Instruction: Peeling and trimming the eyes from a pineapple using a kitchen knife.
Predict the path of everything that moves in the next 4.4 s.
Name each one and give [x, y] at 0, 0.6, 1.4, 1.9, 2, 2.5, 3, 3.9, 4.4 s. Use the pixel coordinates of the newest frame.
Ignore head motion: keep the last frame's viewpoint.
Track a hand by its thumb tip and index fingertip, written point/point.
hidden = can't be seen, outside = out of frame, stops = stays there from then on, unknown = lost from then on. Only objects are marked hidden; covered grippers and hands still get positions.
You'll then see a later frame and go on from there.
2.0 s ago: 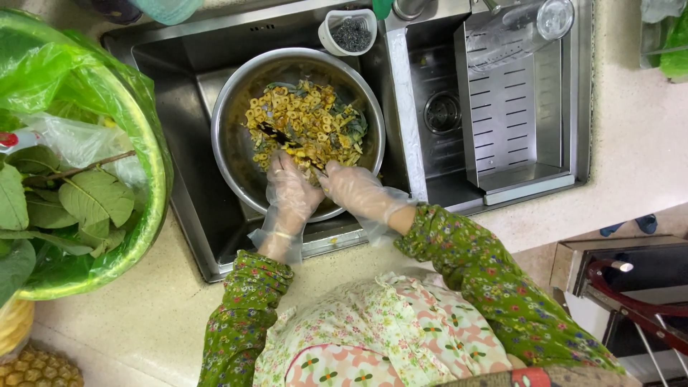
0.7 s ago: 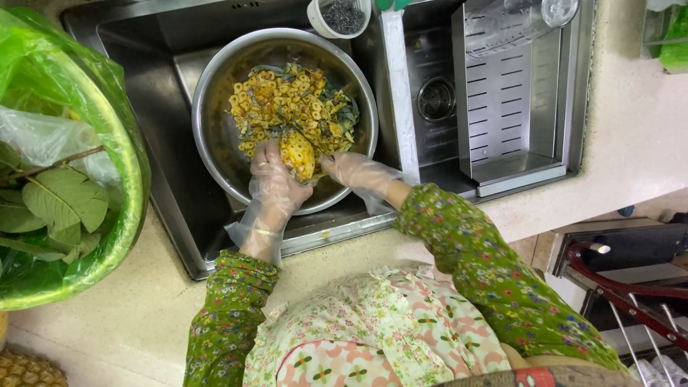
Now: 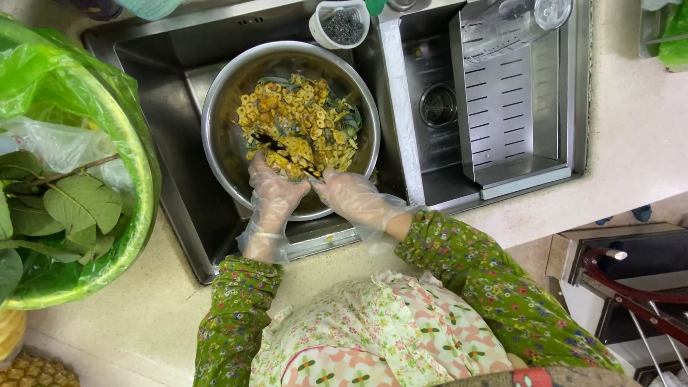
peeled pineapple: [286, 160] [290, 160] [286, 166] [288, 163] [292, 169] [294, 170] [294, 168] [295, 171] [280, 165]
dark-bladed kitchen knife: [290, 157] [304, 149] [293, 165] [295, 175] [289, 172] [305, 177] [310, 172] [313, 167] [299, 168]
left hand: [310, 178]/[258, 149] [311, 179]/[260, 150] [312, 185]/[262, 149] [312, 171]/[296, 155] [311, 172]/[287, 151] [315, 189]/[257, 158] [312, 184]/[266, 153] [316, 189]/[269, 157] [313, 191]/[265, 160]
right hand: [318, 187]/[334, 187] [326, 178]/[337, 175] [335, 199]/[342, 197] [340, 198]/[343, 197] [334, 194]/[336, 191] [339, 194]/[346, 207] [345, 194]/[347, 194] [341, 188]/[343, 182] [343, 199]/[342, 192]

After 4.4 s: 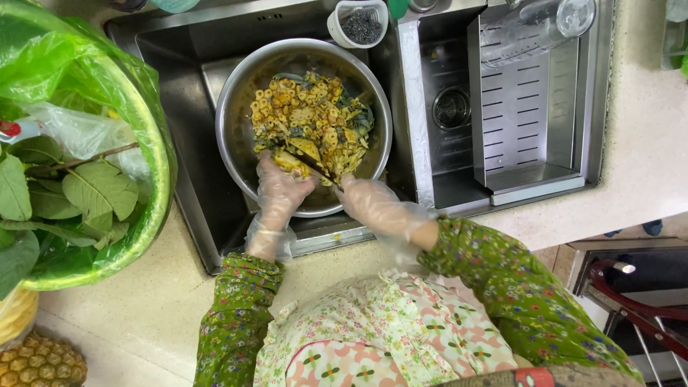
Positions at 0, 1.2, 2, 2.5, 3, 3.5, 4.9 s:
peeled pineapple: [292, 161] [311, 159] [311, 169] [313, 170] [312, 165] [305, 166] [314, 175]
dark-bladed kitchen knife: [312, 164] [316, 170] [317, 166] [324, 165] [329, 163] [316, 159] [328, 174]
left hand: [324, 188]/[278, 156] [334, 171]/[312, 149] [331, 182]/[285, 147] [337, 179]/[293, 149] [334, 185]/[302, 154] [329, 182]/[284, 144] [332, 193]/[286, 154]
right hand: [354, 197]/[353, 190] [350, 206]/[364, 201] [350, 187]/[352, 183] [344, 178]/[353, 171] [337, 173]/[339, 167] [357, 186]/[342, 175] [339, 189]/[353, 188]

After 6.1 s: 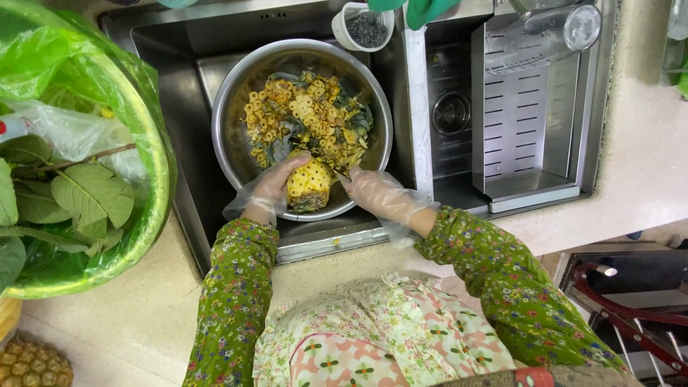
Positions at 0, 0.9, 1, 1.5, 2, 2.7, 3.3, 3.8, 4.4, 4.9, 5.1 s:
peeled pineapple: [308, 183] [313, 189] [312, 188] [293, 191] [300, 195] [280, 198] [306, 207] [294, 215] [302, 204] [306, 222] [305, 217]
dark-bladed kitchen knife: [332, 168] [322, 139] [325, 137] [315, 155] [322, 158] [301, 157] [309, 147] [326, 174] [326, 162] [356, 151] [324, 176]
left hand: [298, 175]/[303, 162] [295, 164]/[317, 161] [291, 164]/[312, 157] [256, 167]/[294, 156] [265, 165]/[302, 159] [255, 163]/[304, 160] [270, 171]/[314, 169] [273, 189]/[306, 181] [275, 176]/[309, 170] [270, 194]/[314, 184] [281, 195]/[309, 182]
right hand: [360, 188]/[355, 172] [345, 162]/[348, 157] [346, 163]/[349, 156] [342, 178]/[324, 163] [338, 175]/[334, 161] [314, 174]/[319, 167] [329, 160]/[326, 167] [371, 198]/[376, 187] [344, 165]/[345, 164] [362, 178]/[370, 164] [367, 197]/[364, 177]

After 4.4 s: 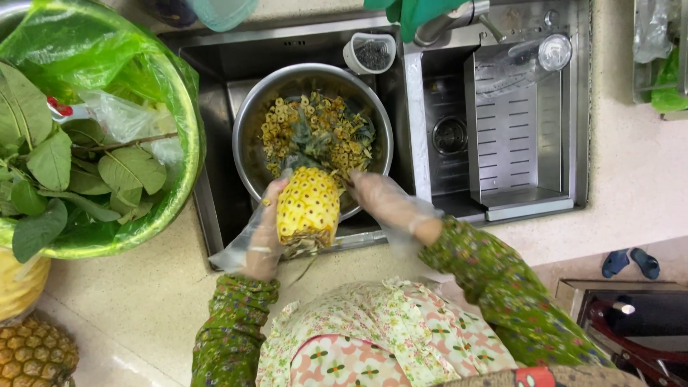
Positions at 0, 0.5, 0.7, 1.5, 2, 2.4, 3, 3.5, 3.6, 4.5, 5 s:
peeled pineapple: [308, 206] [312, 218] [311, 216] [307, 205] [286, 208] [311, 215] [326, 228] [303, 215] [288, 222] [305, 210] [315, 217]
dark-bladed kitchen knife: [333, 172] [362, 161] [331, 181] [314, 166] [298, 162] [305, 148] [296, 157] [319, 154] [330, 173] [333, 196] [284, 167]
left hand: [287, 178]/[318, 176] [283, 187]/[322, 186] [291, 192]/[317, 186] [278, 183]/[304, 177] [250, 192]/[297, 175] [280, 191]/[316, 181] [310, 207]/[320, 191] [255, 181]/[307, 181] [250, 197]/[302, 184] [297, 201]/[299, 169] [310, 204]/[316, 180]
right hand: [350, 175]/[350, 175] [366, 185]/[374, 174] [370, 202]/[368, 185] [342, 182]/[344, 188] [342, 190]/[343, 189] [340, 175]/[343, 174] [348, 177]/[342, 175] [342, 196]/[342, 197] [345, 202]/[340, 195] [404, 248]/[387, 208] [332, 192]/[351, 197]

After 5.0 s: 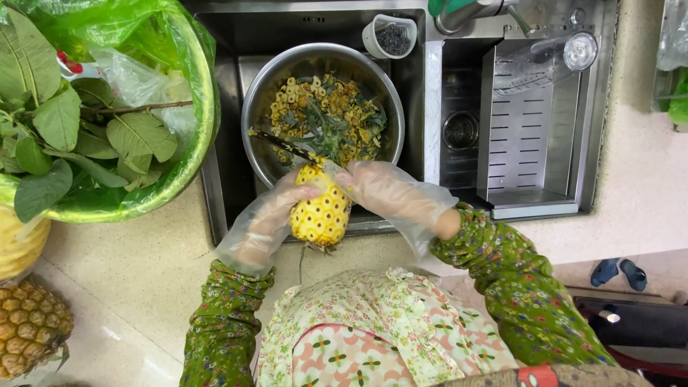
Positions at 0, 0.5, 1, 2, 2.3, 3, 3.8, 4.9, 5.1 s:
dark-bladed kitchen knife: [295, 149] [326, 166] [330, 177] [324, 171] [311, 161] [308, 140] [309, 156] [327, 179] [314, 165]
left hand: [317, 191]/[324, 167] [292, 171]/[313, 168] [303, 188]/[323, 187] [301, 189]/[324, 175] [306, 187]/[328, 177] [301, 174]/[331, 182] [307, 191]/[337, 181] [308, 187]/[321, 169] [319, 191]/[322, 164]
right hand: [341, 180]/[359, 187] [364, 192]/[370, 186] [372, 205]/[381, 188] [379, 194]/[365, 176] [358, 187]/[366, 179] [356, 180]/[338, 167] [357, 189]/[364, 177] [377, 213]/[385, 179] [356, 196]/[370, 184]

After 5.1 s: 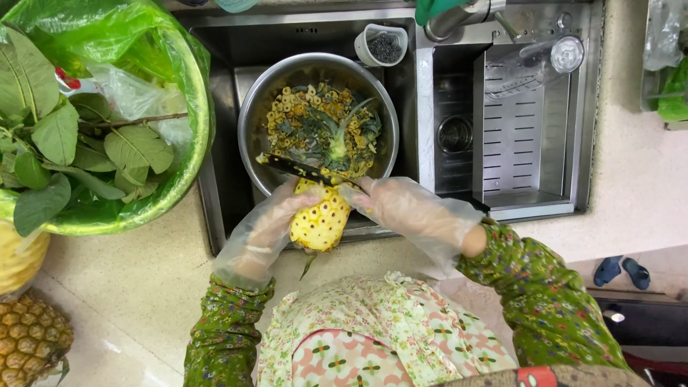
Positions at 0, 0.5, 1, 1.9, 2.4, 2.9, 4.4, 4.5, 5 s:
peeled pineapple: [320, 212] [315, 213] [317, 207] [314, 213] [314, 216] [317, 221] [312, 229] [307, 218] [308, 203]
dark-bladed kitchen knife: [308, 172] [309, 177] [289, 158] [316, 185] [296, 159] [308, 169] [324, 193] [331, 189] [318, 141]
left hand: [314, 197]/[316, 171] [293, 192]/[313, 182] [298, 190]/[320, 181] [311, 201]/[320, 177] [295, 193]/[325, 188] [307, 202]/[322, 176] [297, 203]/[326, 191] [291, 188]/[318, 189] [298, 176]/[313, 177]
right hand: [351, 201]/[365, 188] [353, 199]/[358, 185] [336, 182]/[352, 178] [377, 220]/[363, 186] [360, 237]/[339, 191] [347, 196]/[352, 178] [372, 220]/[369, 209] [375, 219]/[376, 197] [359, 175]/[353, 189]

